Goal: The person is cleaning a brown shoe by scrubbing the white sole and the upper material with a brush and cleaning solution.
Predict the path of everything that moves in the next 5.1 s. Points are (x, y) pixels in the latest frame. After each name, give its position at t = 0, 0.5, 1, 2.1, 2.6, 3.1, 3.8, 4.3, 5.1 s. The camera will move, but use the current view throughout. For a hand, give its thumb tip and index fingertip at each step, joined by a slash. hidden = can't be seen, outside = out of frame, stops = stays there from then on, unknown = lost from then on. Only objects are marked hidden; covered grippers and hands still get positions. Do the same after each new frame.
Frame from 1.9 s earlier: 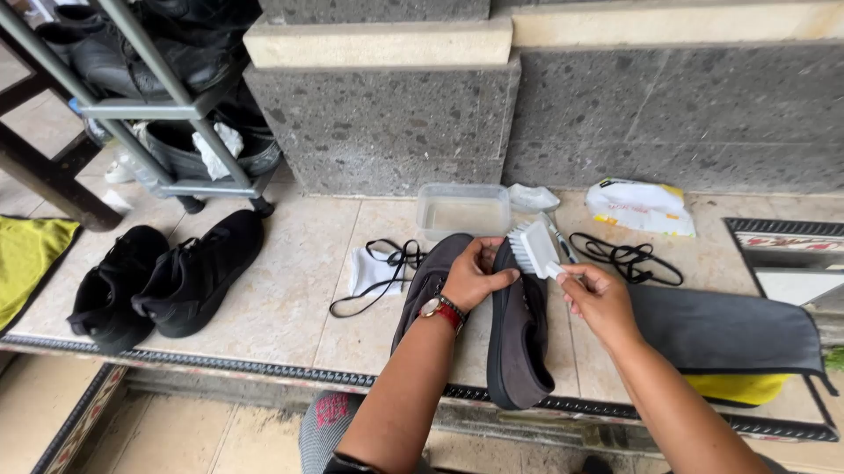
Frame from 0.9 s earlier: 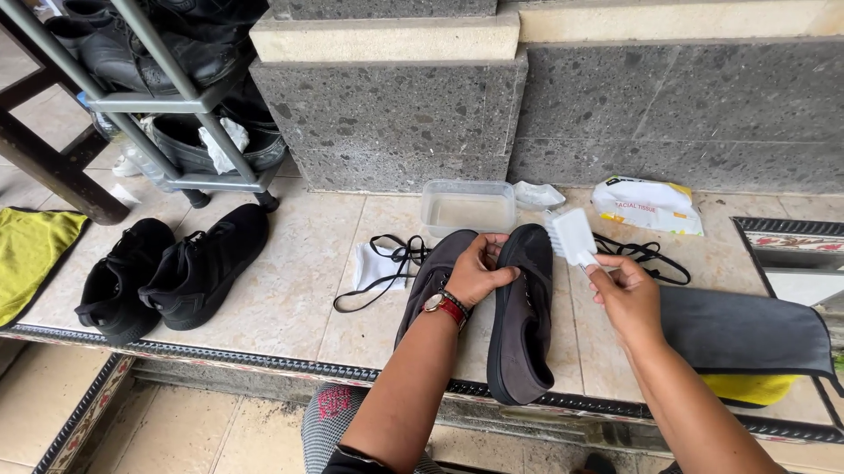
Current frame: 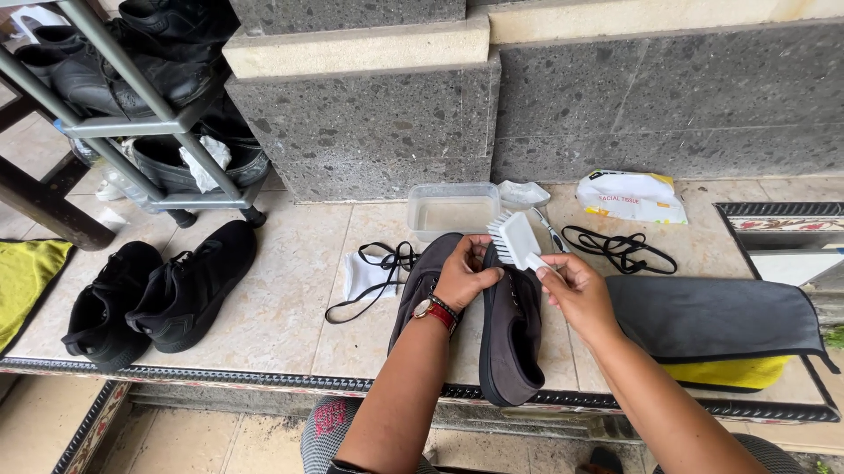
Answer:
white long-handled scrub brush: (522, 246) (547, 241) (529, 249) (466, 213) (464, 214) (466, 196) (467, 172) (482, 149) (557, 257)
right hand: (538, 271)/(542, 259) (567, 267)/(570, 254) (550, 274)/(551, 258) (487, 216)/(485, 214) (489, 214)/(485, 213) (493, 206)/(489, 198) (494, 190)/(493, 183) (506, 179)/(507, 172) (564, 276)/(559, 280)

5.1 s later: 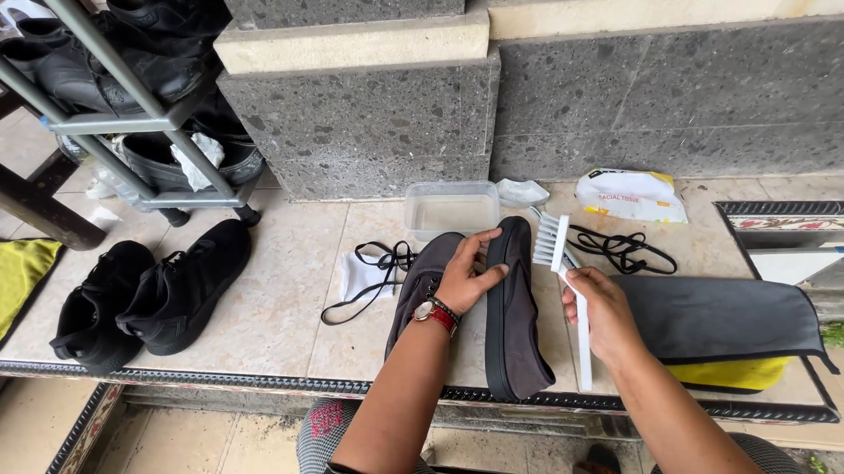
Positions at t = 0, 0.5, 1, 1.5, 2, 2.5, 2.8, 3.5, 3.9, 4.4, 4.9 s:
white long-handled scrub brush: (561, 254) (544, 237) (549, 239) (535, 244) (537, 266) (563, 256) (559, 260) (572, 248) (574, 245) (582, 263) (544, 244)
left hand: (502, 268)/(496, 231) (515, 270)/(499, 230) (521, 278)/(499, 228) (514, 276)/(492, 230) (500, 269)/(482, 234) (504, 270)/(484, 232) (508, 269)/(486, 231) (515, 279)/(490, 233) (510, 278)/(487, 233) (516, 278)/(494, 231) (530, 281)/(502, 244)
right hand: (567, 274)/(562, 277) (555, 264)/(557, 263) (562, 264)/(566, 260) (542, 270)/(543, 268) (517, 328)/(534, 305) (542, 311)/(551, 302) (542, 314)/(549, 308) (548, 297)/(555, 292) (556, 288)/(562, 277) (556, 316)/(570, 304) (561, 264)/(562, 274)

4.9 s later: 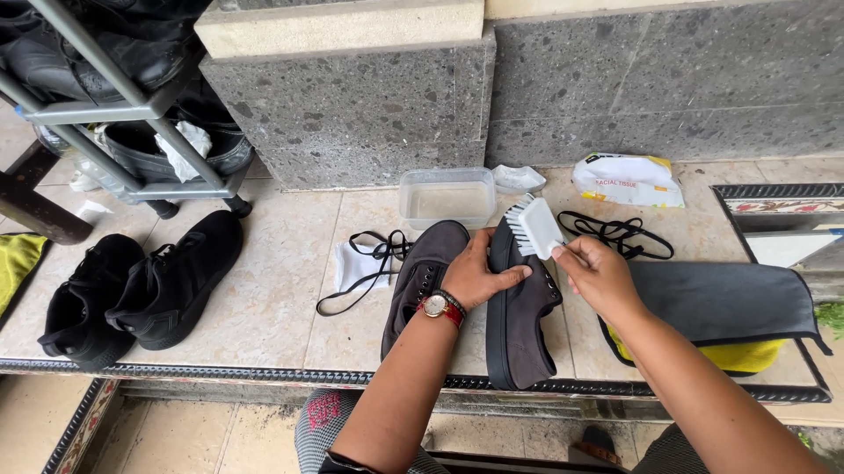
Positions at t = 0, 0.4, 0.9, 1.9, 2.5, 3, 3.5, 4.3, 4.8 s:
white long-handled scrub brush: (542, 232) (559, 223) (547, 225) (533, 244) (535, 238) (544, 220) (561, 245) (559, 235) (557, 264)
left hand: (528, 269)/(500, 232) (520, 269)/(501, 234) (512, 270)/(497, 238) (525, 270)/(500, 243) (527, 272)/(500, 248) (528, 274)/(504, 244) (531, 278)/(512, 216) (535, 295)/(510, 216) (534, 297)/(510, 217)
right hand: (560, 251)/(560, 262) (572, 243)/(572, 250) (555, 245)/(557, 258) (557, 259)/(559, 267) (556, 258)/(563, 265) (561, 241)/(564, 244) (589, 252)/(595, 248) (581, 238)/(581, 222) (583, 267)/(575, 250)

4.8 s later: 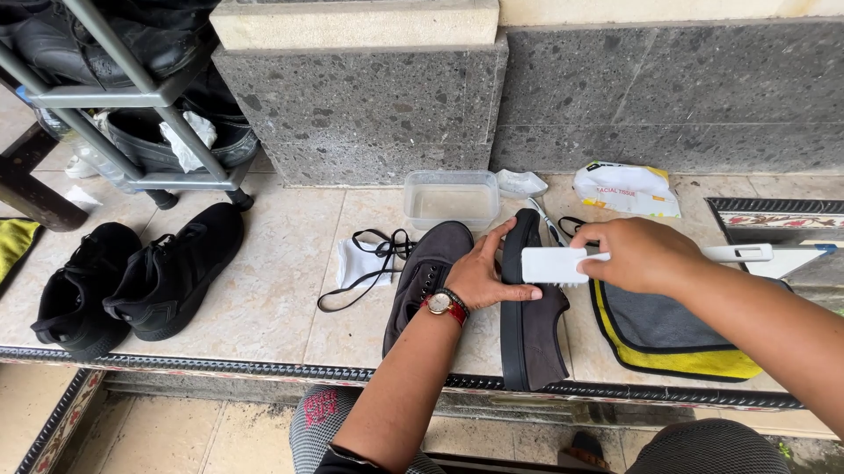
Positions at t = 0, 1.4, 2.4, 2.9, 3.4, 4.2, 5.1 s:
white long-handled scrub brush: (558, 265) (565, 233) (556, 249) (560, 279) (561, 248) (562, 246) (470, 187)
left hand: (536, 296)/(513, 218) (536, 302)/(512, 220) (538, 306)/(511, 217) (534, 308)/(511, 218) (532, 311)/(520, 224) (527, 309)/(519, 225) (532, 317)/(520, 226)
right hand: (584, 268)/(575, 252) (592, 242)/(588, 227) (587, 254)/(578, 241) (594, 279)/(585, 269) (586, 254)/(582, 239) (586, 254)/(581, 243) (489, 194)/(491, 188)

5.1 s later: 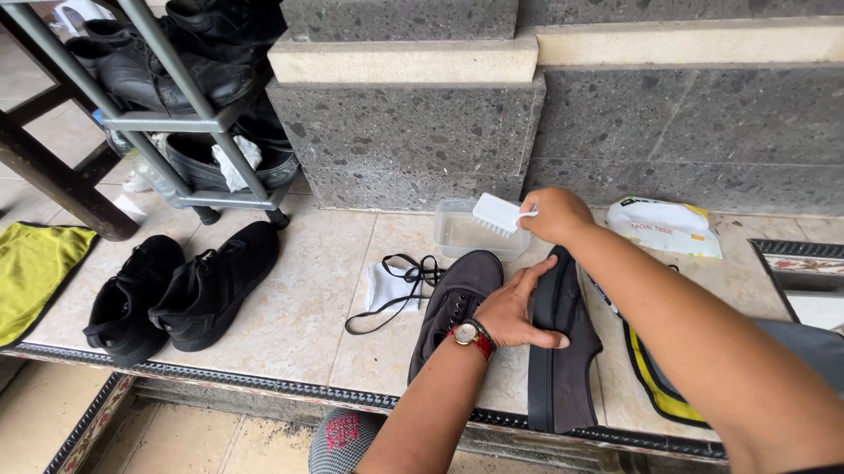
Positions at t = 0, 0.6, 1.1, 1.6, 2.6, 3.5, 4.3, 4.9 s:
white long-handled scrub brush: (501, 213) (493, 230) (492, 190) (507, 157) (606, 284) (597, 305) (586, 321) (587, 297)
brown canvas shoe with dark sole: (563, 342) (561, 350) (563, 344) (564, 346) (564, 336) (564, 340) (546, 345) (546, 331)
left hand: (564, 348)/(553, 254) (564, 348)/(552, 258) (564, 348)/(555, 255) (564, 347)/(553, 254) (562, 338)/(555, 252) (565, 347)/(556, 252) (544, 300)/(531, 280) (537, 283)/(531, 269)
right hand: (521, 221)/(523, 215) (508, 234)/(511, 235) (514, 206)/(516, 198) (525, 184)/(526, 177) (641, 303)/(614, 279) (630, 318)/(601, 298) (628, 332)/(593, 312) (620, 309)/(599, 295)

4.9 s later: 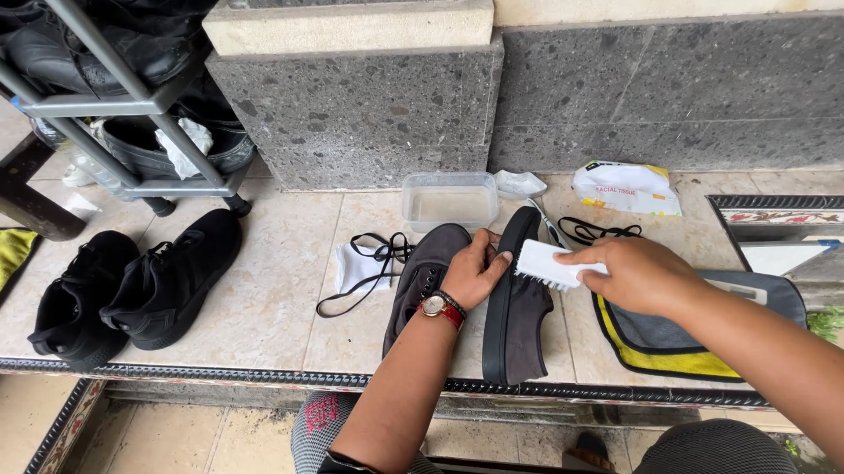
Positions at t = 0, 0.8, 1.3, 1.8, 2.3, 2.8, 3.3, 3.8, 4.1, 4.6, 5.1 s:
white long-handled scrub brush: (554, 266) (552, 276) (560, 242) (546, 302) (553, 270) (563, 247) (549, 298) (558, 269) (561, 257) (551, 295) (552, 284)
left hand: (507, 255)/(500, 242) (507, 253)/(521, 231) stops
right hand: (586, 275)/(565, 263) (585, 285)/(557, 274) (591, 253)/(565, 237) (584, 308)/(558, 295) (588, 282)/(561, 268) (598, 252)/(573, 244) (584, 302)/(562, 298) (589, 276)/(564, 266) (596, 264)/(572, 256) (583, 297)/(555, 291) (585, 289)/(560, 282)

